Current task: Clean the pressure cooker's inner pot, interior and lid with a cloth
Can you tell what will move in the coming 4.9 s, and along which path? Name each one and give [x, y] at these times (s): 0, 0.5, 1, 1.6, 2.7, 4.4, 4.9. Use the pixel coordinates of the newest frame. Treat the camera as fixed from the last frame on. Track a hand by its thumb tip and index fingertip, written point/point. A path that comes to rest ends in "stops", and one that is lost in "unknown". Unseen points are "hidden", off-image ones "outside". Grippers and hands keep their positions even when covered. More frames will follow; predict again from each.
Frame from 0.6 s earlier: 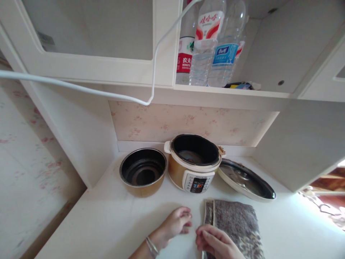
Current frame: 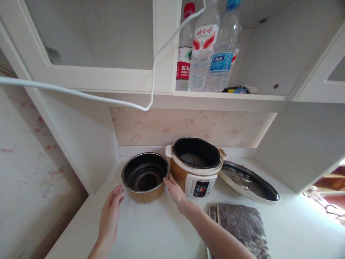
black and gold inner pot: [145, 176] [144, 179] [146, 161] [193, 130] [197, 152] stops
left hand: [121, 190]/[121, 185] [127, 184]/[126, 178] [122, 172]/[116, 158] [179, 130]/[178, 120] [181, 150]/[179, 148] [168, 145]/[171, 145] [168, 145]/[171, 145]
right hand: [165, 177]/[168, 173] [164, 178]/[162, 172] [180, 169]/[175, 158] [224, 131]/[216, 130] [227, 153]/[224, 150] unknown

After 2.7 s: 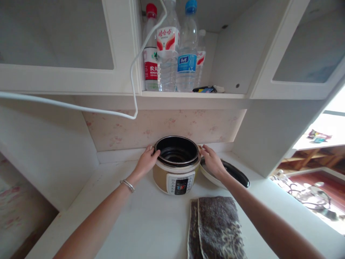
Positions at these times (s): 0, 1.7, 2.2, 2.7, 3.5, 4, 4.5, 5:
white and brown cooker lid: [229, 174] hidden hidden [226, 158] [175, 149] stops
left hand: [159, 151]/[158, 149] [149, 146]/[153, 147] stops

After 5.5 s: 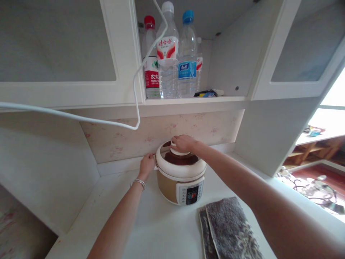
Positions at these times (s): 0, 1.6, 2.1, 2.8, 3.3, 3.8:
grey-brown cloth: [227, 229] [233, 214] [204, 145] [183, 146] [192, 163] [182, 167]
white and brown cooker lid: [181, 158] [188, 152] stops
right hand: [170, 147]/[173, 142] [235, 211]/[233, 208] [207, 137]/[204, 135] [178, 134]/[175, 135] [182, 156]/[188, 145] unknown

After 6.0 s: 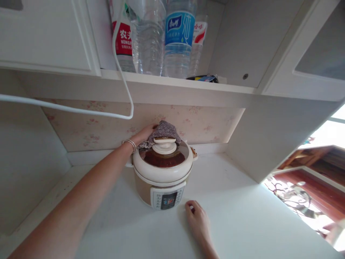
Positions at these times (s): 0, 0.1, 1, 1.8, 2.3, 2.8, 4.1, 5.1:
grey-brown cloth: [162, 132] [162, 138] [160, 204] [161, 187] [165, 195] [168, 204] [146, 178] [183, 218]
right hand: [188, 204]/[185, 207] [188, 205]/[185, 207] [187, 209]/[184, 209] [188, 212]/[184, 209] [187, 211]/[186, 215] [189, 218]/[186, 225] [185, 213]/[184, 216] [195, 239]/[191, 217]

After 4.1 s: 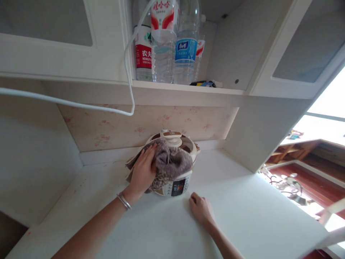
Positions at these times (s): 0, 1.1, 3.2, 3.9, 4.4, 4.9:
grey-brown cloth: [163, 164] [188, 192] [236, 237] [242, 217] [244, 215] [244, 215]
white and brown cooker lid: [174, 142] [174, 142] [210, 141] stops
gold and white pressure cooker body: [172, 184] [172, 184] [208, 164] stops
left hand: [153, 160]/[158, 146] [205, 201]/[202, 186] [200, 161]/[189, 150] [150, 213]/[151, 214] [144, 214]/[144, 215] [145, 210]/[146, 217]
right hand: [192, 198]/[191, 202] [203, 213]/[199, 199] [251, 223]/[259, 225] [236, 193]/[236, 185] [142, 210]/[144, 218] [144, 208]/[148, 219]

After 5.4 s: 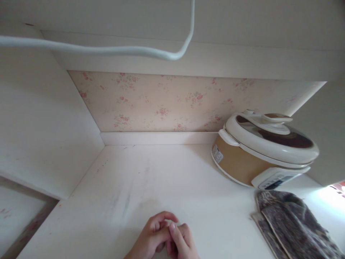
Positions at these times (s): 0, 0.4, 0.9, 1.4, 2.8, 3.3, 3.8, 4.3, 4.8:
left hand: [176, 227]/[178, 226] [177, 231]/[178, 232] [176, 231]/[180, 231] [171, 243]/[178, 234] [168, 237]/[175, 232] stops

